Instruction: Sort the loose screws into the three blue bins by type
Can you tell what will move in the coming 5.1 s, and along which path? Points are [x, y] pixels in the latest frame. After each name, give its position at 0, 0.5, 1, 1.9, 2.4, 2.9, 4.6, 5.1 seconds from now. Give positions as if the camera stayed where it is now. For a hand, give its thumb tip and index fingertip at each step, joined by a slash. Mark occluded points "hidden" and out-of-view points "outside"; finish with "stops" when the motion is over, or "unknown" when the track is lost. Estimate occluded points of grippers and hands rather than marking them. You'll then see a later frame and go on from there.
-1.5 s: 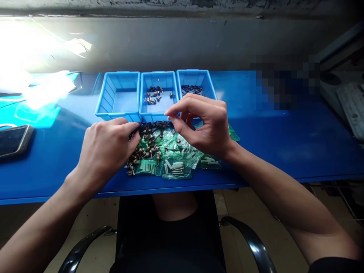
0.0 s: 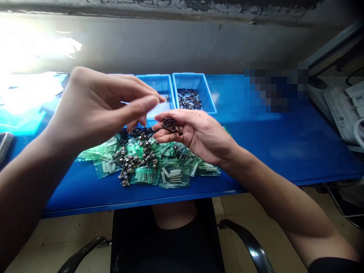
bunch of black screws: [171, 126] [162, 95] hidden hidden hidden hidden hidden hidden
long black screw: hidden hidden hidden hidden [182, 90] [181, 98] [158, 120] [154, 123]
left hand: [163, 100]/[163, 106] [143, 90]/[177, 116] [134, 103]/[153, 86] [143, 74]/[141, 83] [130, 103]/[117, 118] unknown
right hand: [166, 109]/[157, 118] [156, 87]/[154, 92] unknown

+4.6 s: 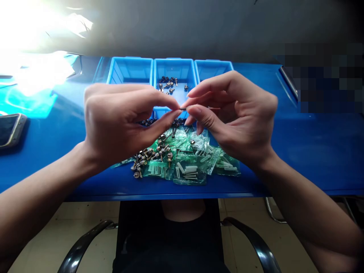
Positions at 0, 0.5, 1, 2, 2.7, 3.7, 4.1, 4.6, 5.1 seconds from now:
long black screw: hidden hidden hidden hidden [169, 125] [186, 112] [184, 105] [220, 69] hidden
right hand: [185, 112]/[191, 102] [182, 120]/[190, 110] [191, 106]/[198, 104] [183, 122]/[177, 115] [182, 124]/[179, 131] [182, 117]/[189, 109] [194, 106]/[198, 101] [227, 69]/[233, 60] [189, 117]/[178, 114]

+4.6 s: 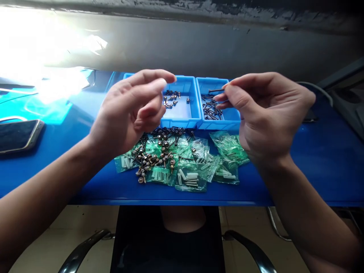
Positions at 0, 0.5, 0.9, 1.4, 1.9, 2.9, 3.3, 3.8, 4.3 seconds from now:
bunch of black screws: hidden [152, 115] [159, 121] [167, 116] hidden hidden hidden hidden hidden
silver round-head screw: hidden hidden hidden hidden hidden [169, 197] [167, 201] [166, 205] [164, 210]
left hand: [169, 86]/[175, 87] [147, 77]/[167, 84] [136, 74]/[170, 81] [160, 73]/[199, 76] [167, 103]/[181, 95] [173, 109]/[170, 107] [159, 89]/[168, 97] [159, 80]/[165, 90] [157, 101]/[168, 99]
right hand: [223, 90]/[228, 85] [190, 128]/[182, 126] [172, 144]/[162, 137] [185, 132]/[178, 133] [173, 156]/[173, 159] [164, 201]/[165, 185] [163, 188]/[170, 187] [164, 183]/[170, 182] [167, 206]/[168, 196]

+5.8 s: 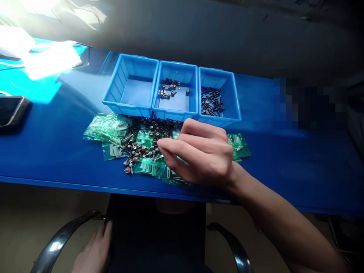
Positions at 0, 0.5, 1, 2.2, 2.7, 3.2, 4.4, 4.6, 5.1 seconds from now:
right hand: [164, 145]/[165, 150] [163, 148]/[167, 158] [166, 148]/[166, 153] [178, 131]/[172, 134] [186, 118]/[183, 123] [198, 107]/[193, 102] [181, 128]/[174, 127] [185, 128]/[170, 119] [188, 121]/[185, 122]

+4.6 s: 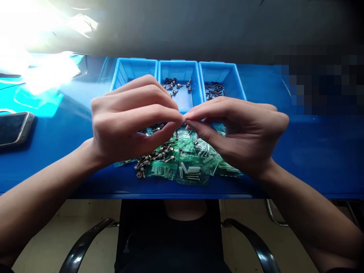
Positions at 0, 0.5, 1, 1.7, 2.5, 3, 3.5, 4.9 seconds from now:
long black screw: [184, 121] [186, 117] [216, 84] hidden hidden hidden hidden hidden
long black screw: hidden hidden hidden hidden [191, 113] [182, 120] [217, 76] hidden
left hand: [182, 121]/[186, 125] [181, 115]/[179, 120] [173, 99]/[173, 108] [156, 79]/[159, 73] [183, 124]/[189, 118] [175, 130]/[173, 124] [160, 100]/[173, 98] [171, 90]/[175, 79]
right hand: [193, 125]/[177, 117] [198, 118]/[196, 118] [221, 86]/[224, 82] [187, 133]/[178, 139] [199, 116]/[190, 113] [192, 122]/[191, 119] [229, 78]/[226, 74] [187, 111]/[188, 100]

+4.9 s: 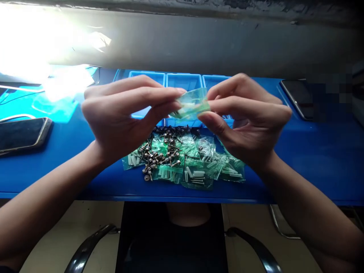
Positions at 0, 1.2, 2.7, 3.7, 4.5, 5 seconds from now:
green bag of screws and wall plugs: [191, 105] [210, 101] hidden hidden hidden hidden
green bag of screws and wall plugs: hidden hidden hidden [272, 138] [192, 84] [184, 98]
left hand: [182, 104]/[186, 95] [175, 109]/[202, 82] [166, 103]/[160, 104] [169, 103]/[174, 90] [167, 86]/[175, 77] [178, 102]/[181, 76]
right hand: [195, 121]/[197, 113] [213, 107]/[208, 96] [208, 118]/[197, 119] [267, 146]/[257, 128] [201, 97]/[207, 101] [200, 119]/[197, 95]

